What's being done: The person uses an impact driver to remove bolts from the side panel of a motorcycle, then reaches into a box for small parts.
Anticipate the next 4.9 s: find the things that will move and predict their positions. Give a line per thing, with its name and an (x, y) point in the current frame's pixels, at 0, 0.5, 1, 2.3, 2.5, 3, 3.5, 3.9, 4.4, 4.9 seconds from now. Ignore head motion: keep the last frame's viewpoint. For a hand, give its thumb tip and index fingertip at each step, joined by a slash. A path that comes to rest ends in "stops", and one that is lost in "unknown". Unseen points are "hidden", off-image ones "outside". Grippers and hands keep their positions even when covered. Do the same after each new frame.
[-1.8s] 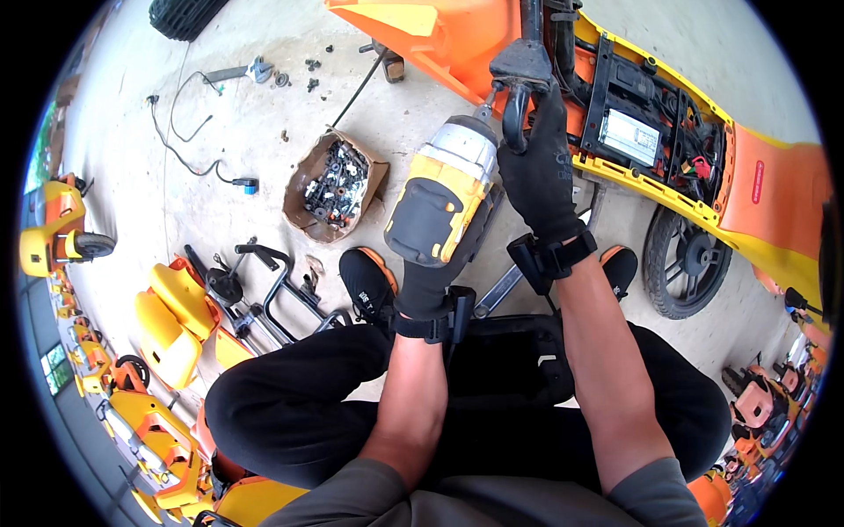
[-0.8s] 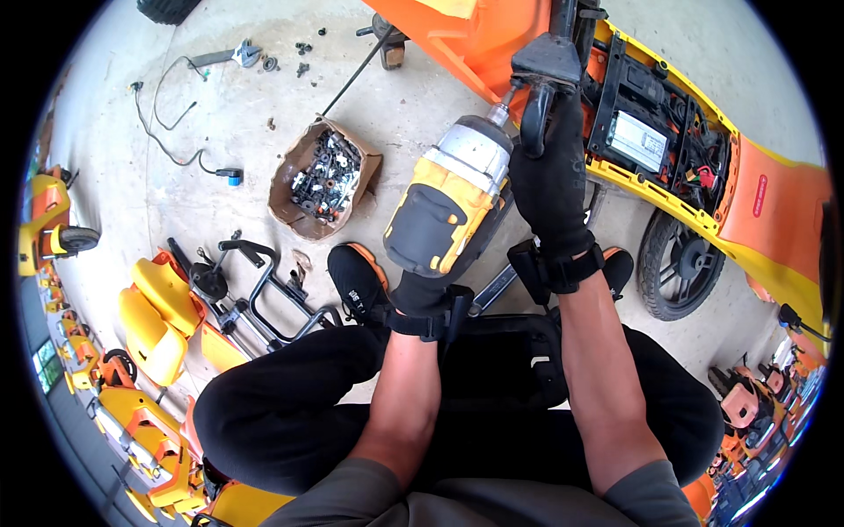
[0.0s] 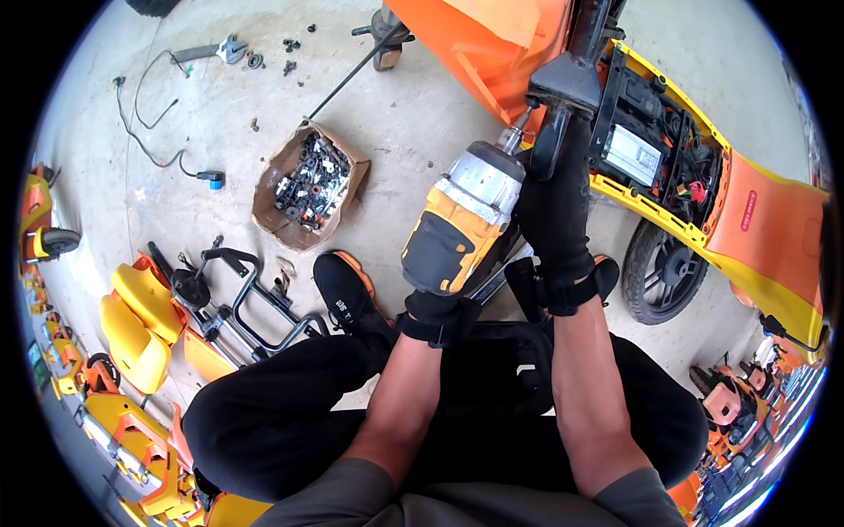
left hand: (506, 220)/(501, 193) (490, 222)/(490, 196) (512, 221)/(505, 193) (514, 223)/(505, 201) (514, 233)/(510, 209) (505, 233)/(501, 200) (512, 237)/(509, 208) (512, 232)/(507, 201) (509, 234)/(500, 205) (507, 231)/(497, 201)
right hand: (522, 171)/(564, 101) (524, 162)/(566, 97) (522, 163)/(564, 98) (505, 158)/(566, 97) (504, 158)/(566, 96) (511, 157)/(570, 95) (508, 158)/(566, 96) (516, 157)/(560, 98) (521, 165)/(564, 102) (523, 167)/(567, 101)

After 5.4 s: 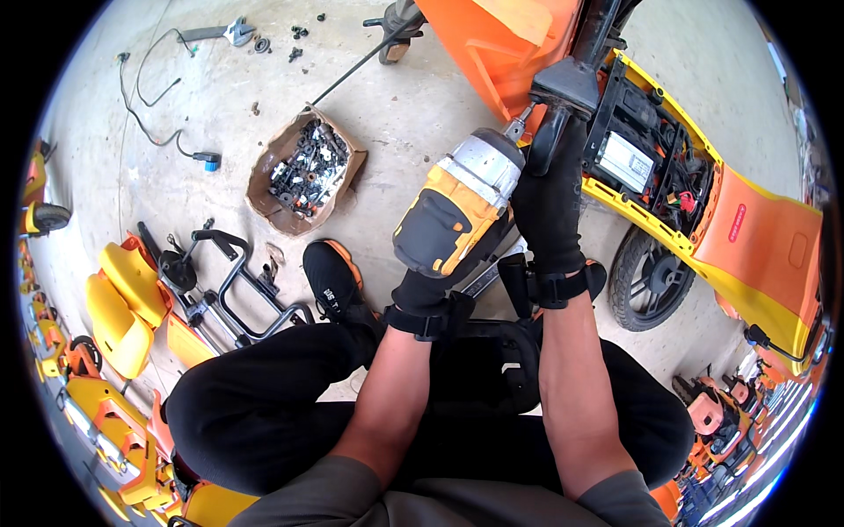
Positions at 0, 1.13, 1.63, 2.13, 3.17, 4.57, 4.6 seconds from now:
yellow and black DeWalt impact driver: (459, 203) (451, 189) (452, 194) (449, 182) (451, 239) (541, 208) (538, 207)
left hand: (496, 225)/(490, 194) (497, 218)/(489, 185) (499, 222)/(494, 199) (489, 210)/(483, 184) (508, 288)/(503, 254) (592, 292)/(536, 264) (591, 290)/(534, 263)
right hand: (519, 165)/(563, 105) (516, 156)/(567, 97) (517, 157)/(568, 99) (520, 154)/(572, 96) (454, 302)/(460, 254) (496, 240)/(539, 192) (495, 240)/(537, 192)

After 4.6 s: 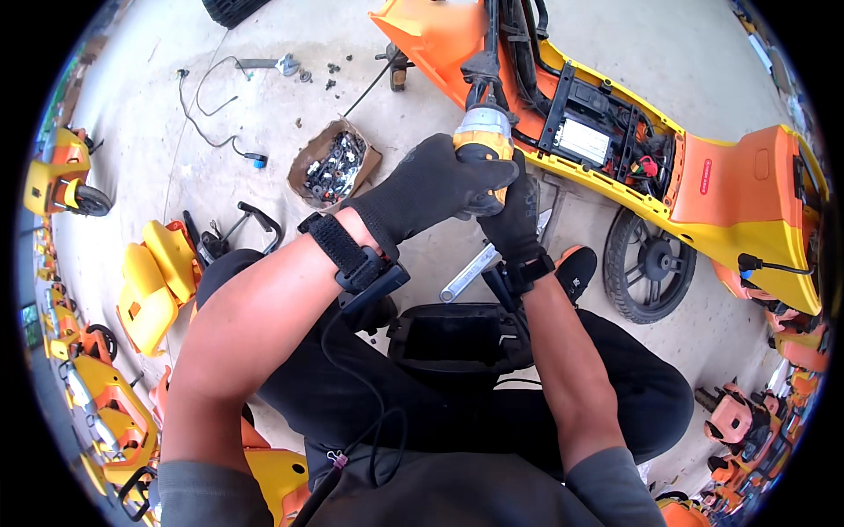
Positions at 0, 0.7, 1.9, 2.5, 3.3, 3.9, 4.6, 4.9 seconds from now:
left hand: (513, 171)/(483, 181) (509, 176)/(475, 173) (502, 181)/(451, 162) (495, 178)/(456, 163) (496, 183)/(455, 164) (506, 182)/(455, 157) (494, 178)/(451, 158) (495, 175)/(453, 163)
right hand: (464, 186)/(492, 148) (457, 183)/(487, 151) (492, 159)/(475, 141) (470, 162)/(477, 140) (506, 159)/(473, 142) (489, 163)/(466, 149) (509, 149)/(475, 134) (465, 160)/(482, 138)

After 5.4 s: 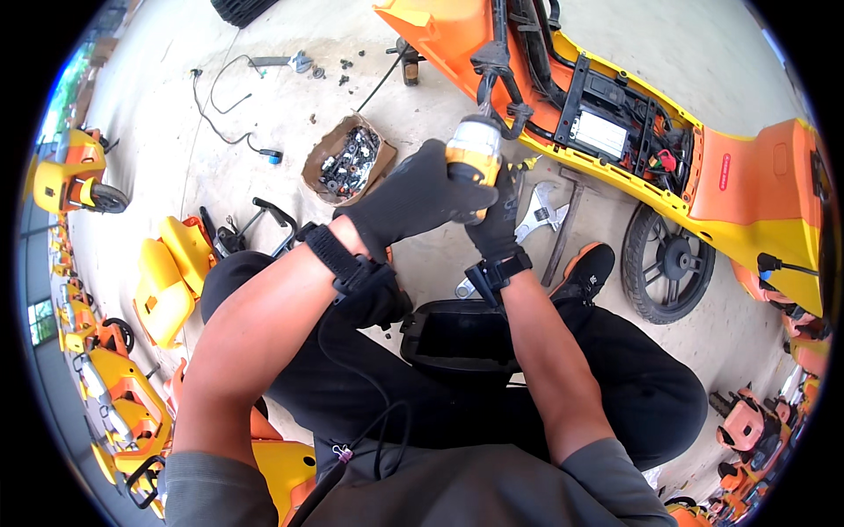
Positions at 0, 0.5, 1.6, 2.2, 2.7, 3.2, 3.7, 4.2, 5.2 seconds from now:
yellow and black DeWalt impact driver: (475, 155) (466, 194) (486, 175) (491, 179) (494, 179) (494, 179) (497, 181) (459, 161) (477, 192)
left hand: (489, 196)/(461, 178) (484, 202)/(473, 202) (498, 173)/(489, 163) (491, 170)/(499, 168) (485, 167)/(500, 170) (481, 164)/(501, 173) (493, 171)/(502, 172) (476, 158)/(463, 158) (414, 222)/(421, 190)
right hand: (456, 181)/(474, 156) (471, 220)/(482, 185) (496, 191)/(507, 167) (508, 199)/(520, 166) (519, 195)/(525, 170) (520, 192)/(525, 172) (518, 197)/(526, 170) (457, 183)/(477, 161) (447, 190)/(451, 165)

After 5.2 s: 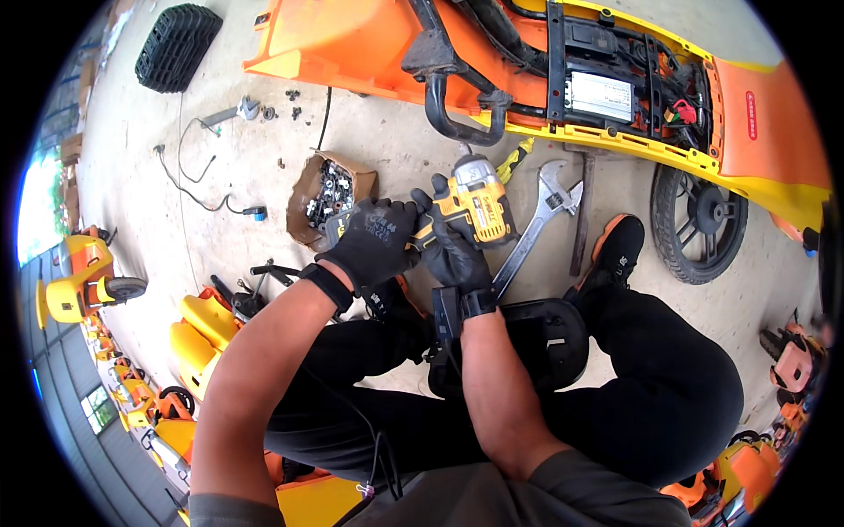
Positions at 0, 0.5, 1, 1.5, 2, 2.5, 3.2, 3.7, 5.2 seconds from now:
yellow and black DeWalt impact driver: (472, 206) (455, 203) (450, 199) (456, 187) stops
left hand: (412, 259)/(410, 220) (388, 227)/(392, 206) (419, 211)/(427, 167) (424, 184)/(425, 171) (422, 180)/(428, 160) (419, 180)/(425, 161) (426, 188)/(433, 158) stops
right hand: (436, 219)/(436, 181) (486, 188)/(465, 180) (461, 194)/(448, 181) (459, 192)/(458, 167) (465, 182)/(458, 160) (473, 177)/(455, 157) stops

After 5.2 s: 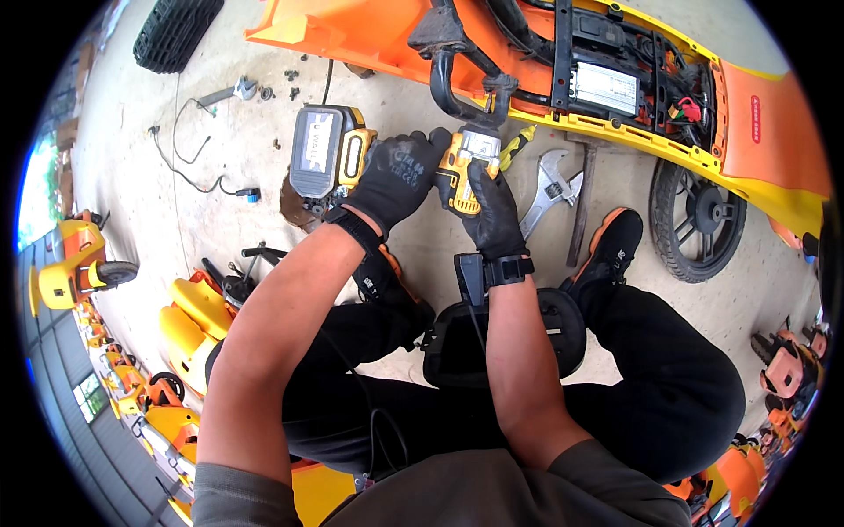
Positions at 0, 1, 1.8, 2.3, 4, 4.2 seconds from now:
yellow and black DeWalt impact driver: (464, 170) (459, 167) (557, 179) (611, 177) (599, 112) (594, 111)
left hand: (430, 166)/(434, 144) (425, 163)/(434, 139) (548, 238)/(523, 180) (550, 214)/(528, 170) (446, 60)/(447, 102) (446, 61)/(448, 103)
right hand: (478, 163)/(462, 142) (471, 160)/(458, 141) (566, 240)/(534, 204) (588, 187)/(575, 156) (587, 125)/(567, 129) (582, 125)/(567, 133)

